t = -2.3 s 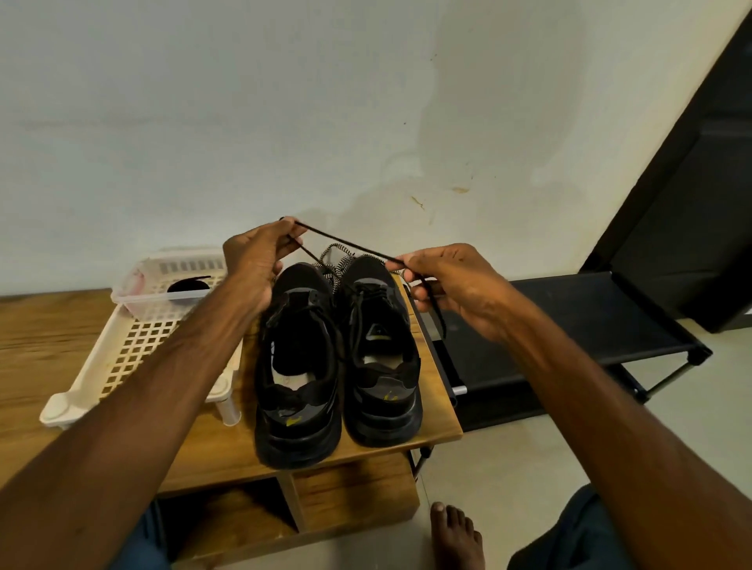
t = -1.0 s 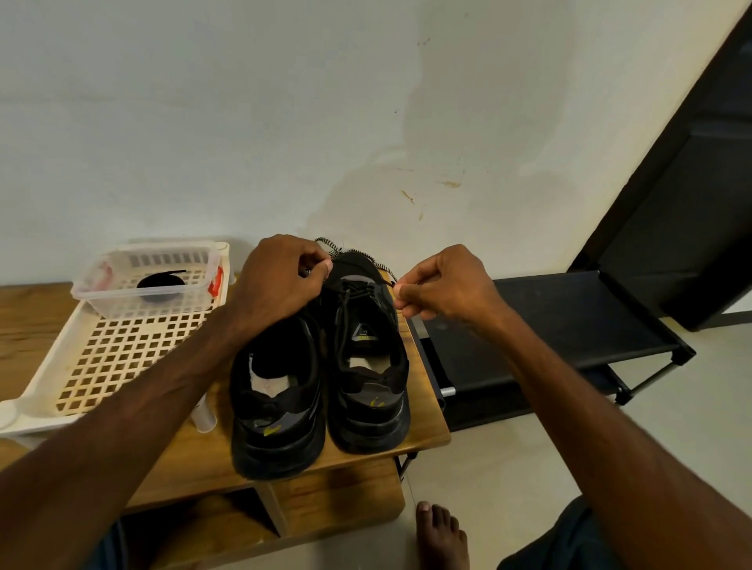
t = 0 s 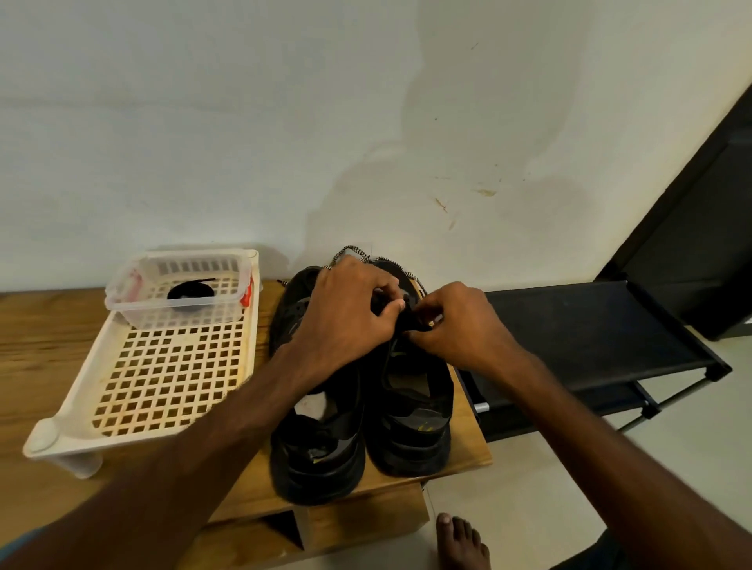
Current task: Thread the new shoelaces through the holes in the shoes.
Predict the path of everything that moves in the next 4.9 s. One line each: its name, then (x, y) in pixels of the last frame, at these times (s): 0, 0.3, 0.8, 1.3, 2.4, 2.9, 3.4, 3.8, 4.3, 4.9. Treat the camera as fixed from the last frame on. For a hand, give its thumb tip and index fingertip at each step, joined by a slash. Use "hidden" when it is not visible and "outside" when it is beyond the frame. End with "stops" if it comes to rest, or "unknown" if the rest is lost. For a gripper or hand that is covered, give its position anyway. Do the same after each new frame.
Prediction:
black shoelace: (407, 306) (407, 312) (410, 315) (409, 317) (411, 316) (409, 316) (409, 317) (412, 314) (417, 310) (420, 314)
left hand: (403, 299)/(402, 297) (399, 322)/(398, 319) (403, 316)/(403, 316) (402, 324)/(405, 319) (397, 319)/(399, 317) (395, 316)/(392, 311) (394, 315)/(394, 304) (401, 311)/(402, 312) (396, 312)/(402, 310) (408, 314)/(409, 312)
right hand: (404, 329)/(410, 316) (416, 319)/(411, 308) (411, 319)/(416, 305) (412, 319)/(419, 307) (410, 318)/(419, 310) (412, 319)/(416, 312) (413, 325)/(414, 312) (419, 316)/(422, 312) (435, 324)/(427, 316) (431, 323)/(428, 315)

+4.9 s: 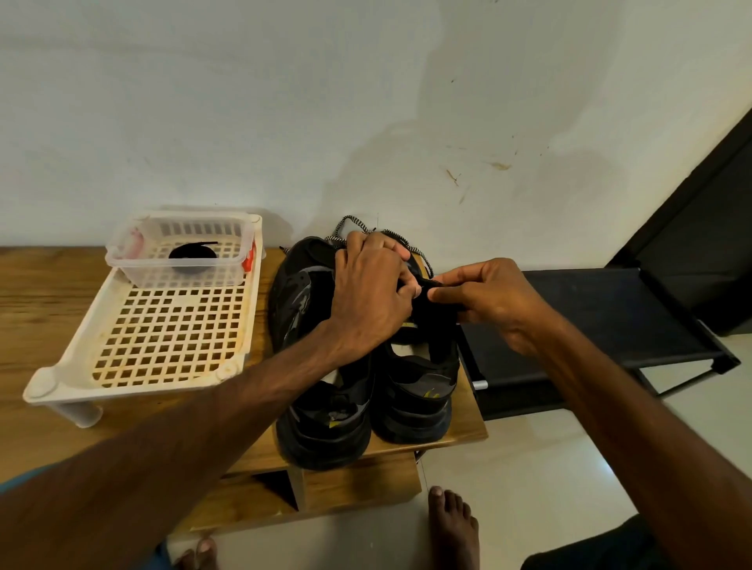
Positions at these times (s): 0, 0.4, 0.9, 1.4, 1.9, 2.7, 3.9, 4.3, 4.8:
black shoelace: (423, 286) (424, 279) (420, 277) (432, 279) (398, 272) (416, 271) (445, 246) (435, 250) (404, 266)
left hand: (411, 285)/(412, 284) (418, 285)/(417, 280) (414, 291)/(407, 278) (398, 250)/(401, 242) (366, 216)/(369, 216) (408, 266)/(406, 257) (398, 221)/(403, 242) (409, 282)/(384, 285) (343, 174)/(354, 169)
right hand: (434, 296)/(432, 288) (438, 282)/(420, 280) (431, 277)/(426, 287) (512, 217)/(500, 223) (443, 248)/(439, 255) (449, 256)/(442, 279) (477, 210)/(461, 225) (454, 218)/(423, 227) (465, 212)/(433, 221)

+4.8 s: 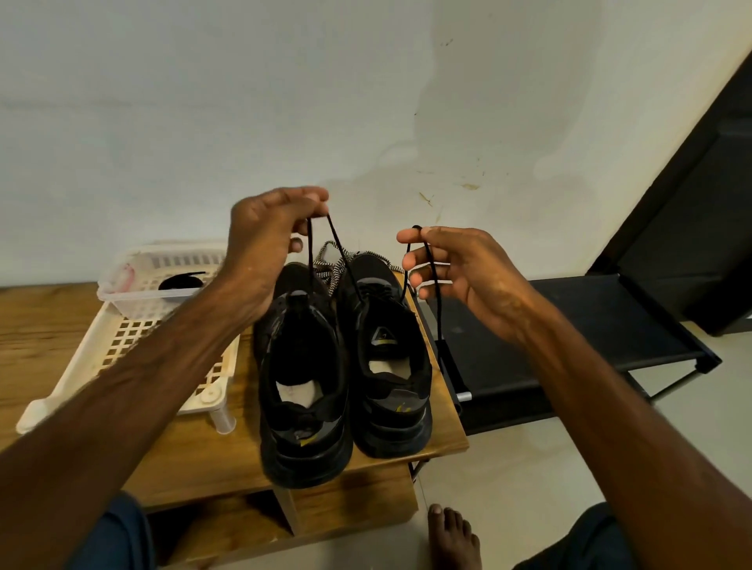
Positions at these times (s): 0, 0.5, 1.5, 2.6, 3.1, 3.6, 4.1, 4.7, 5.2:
black shoelace: (376, 286) (403, 283) (396, 226) (383, 291) (403, 300) (378, 301) (372, 299) (368, 301) (365, 305)
left hand: (314, 205)/(325, 200) (320, 224)/(328, 227) (313, 222)/(333, 222) (381, 252)/(377, 286) (377, 301)/(369, 300) (367, 301)/(363, 299) (363, 300)/(355, 300) stops
right hand: (429, 234)/(400, 243) (429, 222)/(412, 191) (474, 216)/(450, 233) (385, 273)/(375, 273) (414, 278)/(406, 272) (395, 310)/(386, 305) (390, 304)/(383, 301) (386, 304)/(374, 307) (378, 311)/(369, 315)

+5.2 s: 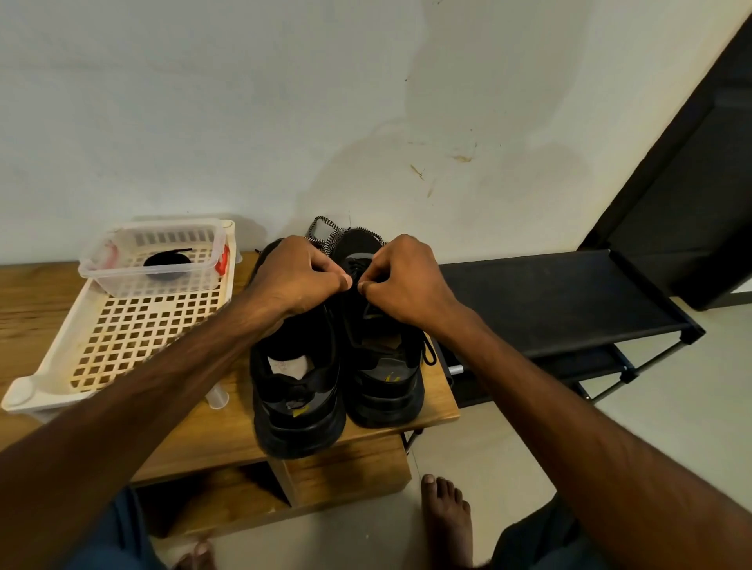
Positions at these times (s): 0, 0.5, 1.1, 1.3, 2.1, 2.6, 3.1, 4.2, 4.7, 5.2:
black shoelace: (355, 280) (352, 279) (352, 277) (343, 273) (364, 265) (361, 267) (362, 273) (356, 255) (354, 213) (371, 255)
left hand: (349, 276)/(350, 275) (344, 279)/(349, 282) (314, 252)/(323, 262) (282, 196)/(294, 199) (330, 240)/(333, 258) (336, 231)/(338, 240) (332, 247)/(329, 267) (354, 213)/(365, 237) (335, 188)/(345, 198) (340, 210)/(335, 202)
right hand: (369, 286)/(359, 290) (364, 283)/(358, 280) (379, 292)/(368, 283) (371, 291)/(366, 285) (381, 285)/(371, 249) (384, 296)/(382, 265) (389, 293)/(388, 267) (378, 273)/(382, 260) (383, 206)/(360, 235) (403, 253)/(381, 248)

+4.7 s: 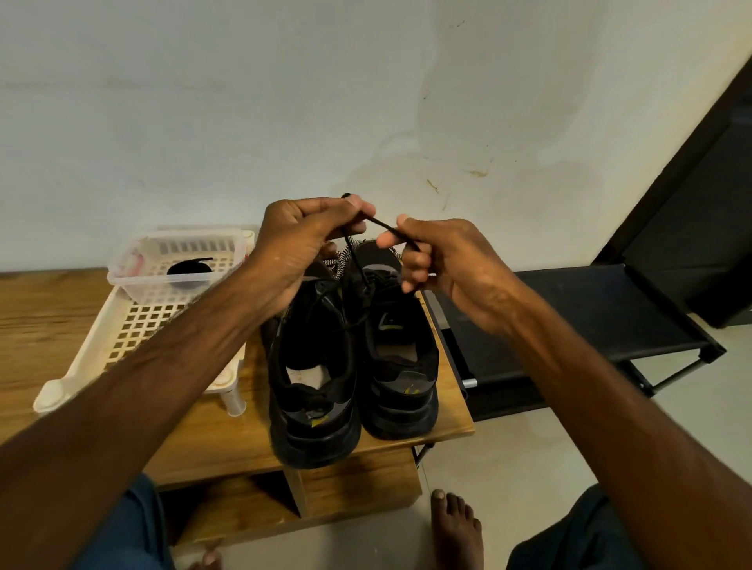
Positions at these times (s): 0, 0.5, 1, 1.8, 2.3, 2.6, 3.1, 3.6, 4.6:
black shoelace: (374, 226) (389, 267) (379, 245) (401, 267) (395, 292) (398, 295) (403, 297) (401, 290) (414, 286)
left hand: (356, 202)/(365, 211) (360, 222)/(354, 215) (342, 226)/(348, 233) (397, 260)/(402, 251) (394, 282)/(393, 281) (392, 294)/(393, 292) (397, 298)/(399, 293) (401, 295)/(399, 290) (361, 232)/(365, 226)
right hand: (403, 220)/(379, 248) (421, 266)/(399, 260) (431, 261)/(419, 260) (410, 264)/(409, 270) (403, 298)/(404, 287) (410, 294)/(410, 291) (411, 295)/(415, 294) (410, 284)/(412, 293) (485, 213)/(472, 216)

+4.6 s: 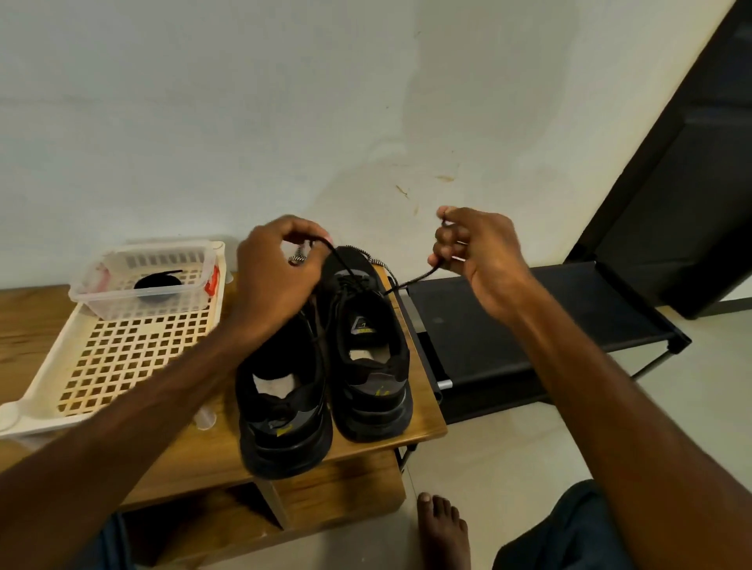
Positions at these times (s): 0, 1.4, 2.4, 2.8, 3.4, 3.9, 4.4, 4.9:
black shoelace: (381, 290) (386, 284) (382, 244) (387, 289) (365, 295) (377, 294) (357, 296) (345, 291)
left hand: (326, 240)/(329, 233) (363, 294)/(364, 281) (322, 216)/(333, 237) (338, 247)/(344, 249) (363, 247)/(359, 269) (357, 296)/(334, 301) (350, 300)/(332, 302) (344, 297)/(332, 302)
right hand: (447, 217)/(434, 220) (403, 241)/(399, 269) (444, 225)/(434, 224) (420, 279)/(430, 271) (366, 271)/(360, 267) (385, 271)/(386, 271) (374, 303)/(373, 300) (355, 297)/(352, 296)

